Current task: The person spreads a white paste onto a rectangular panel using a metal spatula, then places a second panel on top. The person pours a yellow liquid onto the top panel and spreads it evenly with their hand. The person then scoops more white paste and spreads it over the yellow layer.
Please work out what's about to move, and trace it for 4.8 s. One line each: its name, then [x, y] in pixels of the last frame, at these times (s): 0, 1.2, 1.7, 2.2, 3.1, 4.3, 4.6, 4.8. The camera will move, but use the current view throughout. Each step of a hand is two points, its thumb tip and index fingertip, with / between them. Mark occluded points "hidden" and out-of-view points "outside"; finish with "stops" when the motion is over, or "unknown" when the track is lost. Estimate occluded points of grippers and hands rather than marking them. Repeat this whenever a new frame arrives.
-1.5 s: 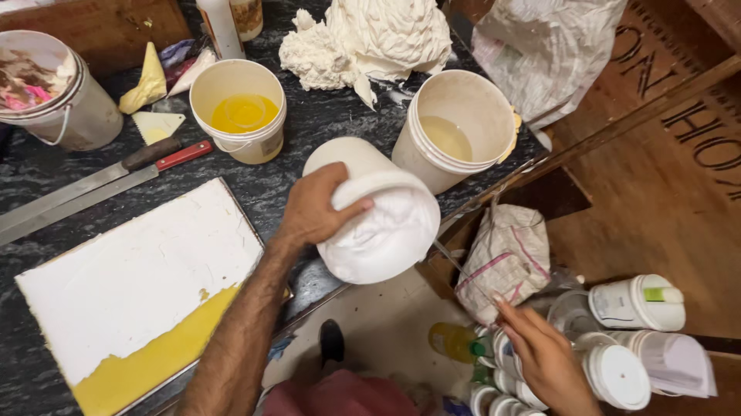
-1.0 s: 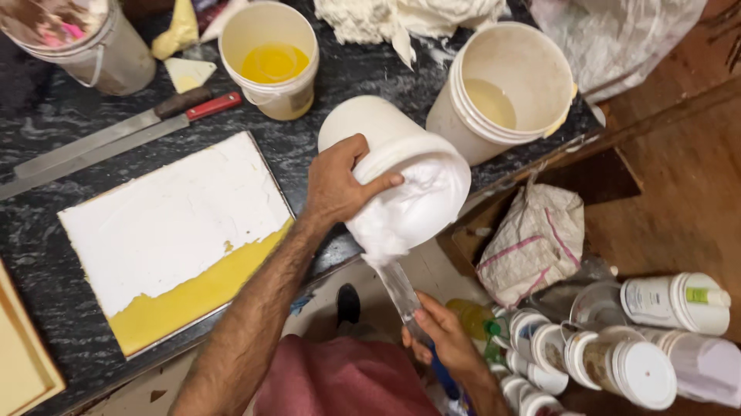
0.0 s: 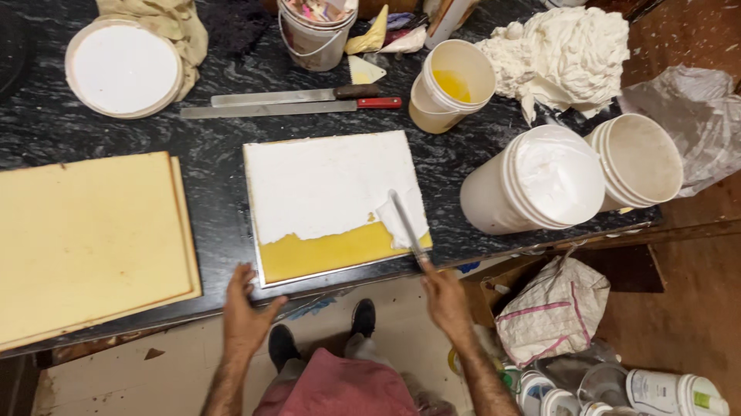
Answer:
metal spatula with blue handle: [412, 240] [441, 203] [430, 194] [281, 231] [406, 228] [303, 233] [405, 215] [306, 239]
left hand: [285, 296]/[242, 261] [266, 298]/[236, 260] stops
right hand: [422, 279]/[423, 261] [440, 249]/[446, 227] [429, 237]/[431, 219] [306, 272]/[301, 259] [414, 272]/[408, 247] [325, 276]/[319, 257] [405, 256]/[409, 237] [332, 288]/[322, 266]

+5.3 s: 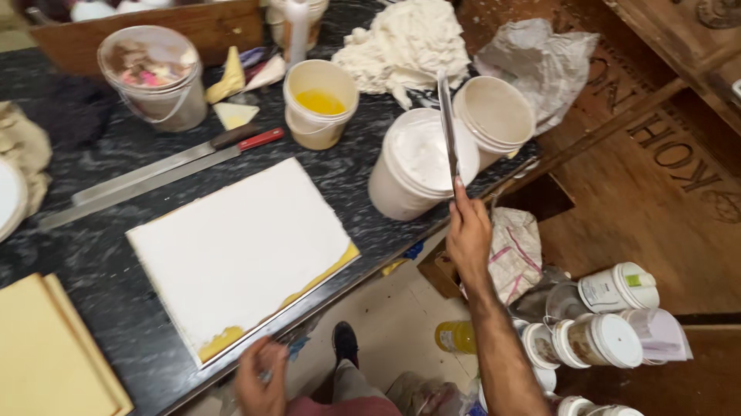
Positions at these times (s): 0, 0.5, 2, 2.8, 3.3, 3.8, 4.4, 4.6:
metal spatula with blue handle: [450, 150] [502, 249] [377, 279] [369, 275] [315, 308] [354, 276] [365, 302] [362, 274]
white bucket of white paste: [421, 162] [437, 128] [428, 160] stops
left hand: [284, 352]/[266, 340] [415, 120]/[392, 137] [170, 328]/[164, 334] [239, 367]/[197, 351] [230, 370]/[201, 352] [231, 364]/[199, 347] [227, 367]/[196, 352] [230, 369]/[197, 353]
right hand: [450, 207]/[452, 181] [528, 298]/[520, 263] [400, 304]/[406, 295] [379, 315]/[378, 299] [334, 347]/[327, 324] [375, 319]/[369, 296] [386, 346]/[390, 339] [381, 314]/[385, 305]

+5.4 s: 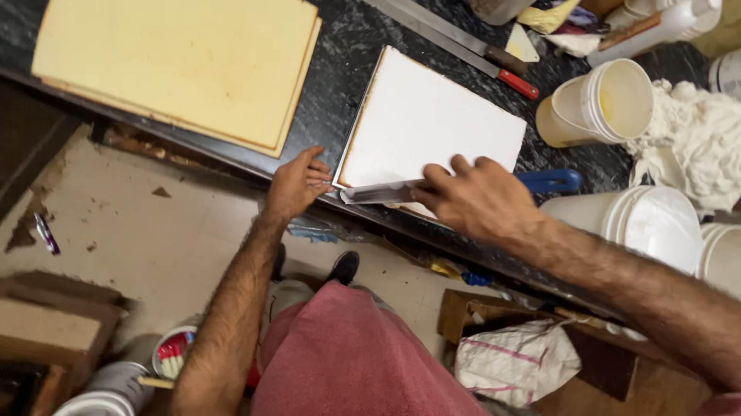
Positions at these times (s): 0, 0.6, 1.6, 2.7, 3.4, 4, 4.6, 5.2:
metal spatula with blue handle: [423, 191] [462, 208] [449, 189] [422, 241] [353, 186] [453, 221] [425, 204] [673, 240]
left hand: [331, 186]/[324, 149] [333, 186]/[324, 145] [332, 184]/[322, 140] [324, 180]/[317, 143] [327, 175]/[320, 143] [331, 174]/[324, 142] [335, 169]/[328, 134] [313, 125]/[303, 111]
right hand: [440, 198]/[415, 183] [492, 212]/[458, 206] [472, 204]/[477, 186] [425, 289]/[428, 266] [352, 239]/[357, 214] [439, 265]/[446, 247] [422, 251]/[423, 232] [645, 274]/[663, 261]

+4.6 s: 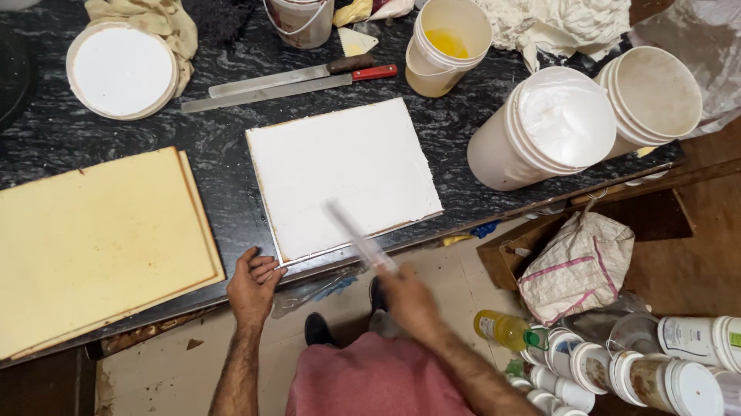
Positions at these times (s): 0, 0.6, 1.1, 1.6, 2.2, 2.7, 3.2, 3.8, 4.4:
metal spatula with blue handle: [365, 246] [569, 135] [629, 184] [574, 257] [558, 240] [594, 241] [436, 163] [427, 170] [325, 183]
white bucket of white paste: [543, 127] [543, 127] [543, 127] [532, 110] [571, 141] [551, 146] stops
left hand: [279, 271]/[256, 250] [244, 249]/[233, 242] [357, 240]/[338, 218] [518, 87]/[494, 104] [597, 161]/[568, 139] [519, 163]/[504, 169] [303, 298]/[278, 289] [279, 301]/[256, 291] [281, 287]/[260, 286]
right hand: [388, 284]/[379, 268] [569, 178]/[576, 157] [651, 225]/[648, 206] [593, 285]/[580, 278] [575, 273]/[571, 244] [588, 297]/[561, 279] [460, 198]/[451, 179] [429, 200]/[441, 192] [348, 222]/[343, 209]

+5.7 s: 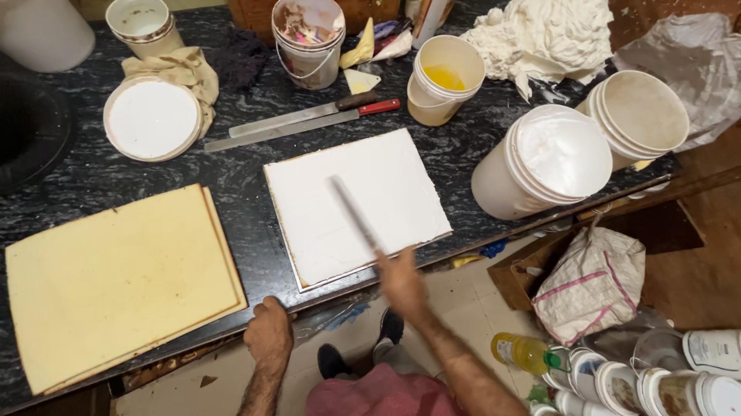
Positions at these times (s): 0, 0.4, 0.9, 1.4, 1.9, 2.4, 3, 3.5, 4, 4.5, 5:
metal spatula with blue handle: [362, 225] [425, 196] [569, 151] [672, 230] [594, 233] [607, 218] [362, 198] [368, 200] [378, 236] [350, 140] [328, 152]
white bucket of white paste: [542, 162] [542, 162] [542, 162] [557, 137] [576, 146] [568, 163] [563, 155] stops
left hand: [292, 313]/[269, 311] [291, 312]/[267, 310] [352, 293]/[325, 286] [562, 109]/[530, 117] [627, 156]/[591, 134] [539, 147]/[522, 163] [353, 379]/[351, 382] [356, 370]/[353, 372] [350, 375]/[348, 376] [343, 381]/[340, 383] [349, 370]/[347, 374]
right hand: [382, 260]/[385, 257] [435, 232]/[436, 215] [573, 196]/[578, 180] [726, 296]/[711, 252] [631, 263]/[614, 236] [600, 249]/[579, 233] [400, 203]/[388, 197] [400, 199]/[386, 199] [413, 231]/[392, 231] [383, 148]/[369, 142] [367, 138]/[351, 143]

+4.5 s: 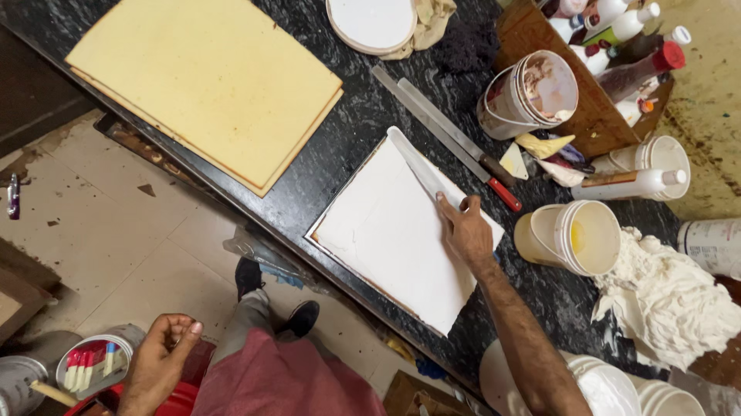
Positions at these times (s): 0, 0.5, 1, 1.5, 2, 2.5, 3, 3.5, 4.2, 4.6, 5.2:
metal spatula with blue handle: [428, 181] [409, 170] [388, 247] [395, 247] [426, 304] [373, 252] [423, 285] [524, 396] outside [447, 365] [455, 309]
left hand: [196, 330]/[191, 329] [212, 330]/[205, 330] [202, 333]/[196, 333] [202, 340]/[195, 339] [238, 333]/[229, 328] [214, 343]/[204, 342] [228, 331]/[217, 327] [313, 296]/[284, 259] [366, 331]/[346, 278] [367, 361]/[369, 331] [275, 254]/[274, 224]
right hand: [442, 215]/[437, 199] [448, 196]/[431, 186] [405, 252]/[402, 237] [404, 260]/[403, 248] [457, 309]/[412, 293] [388, 266]/[376, 247] [449, 297]/[434, 282] outside/[533, 399] outside [434, 408]/[448, 390] [449, 345]/[457, 328]

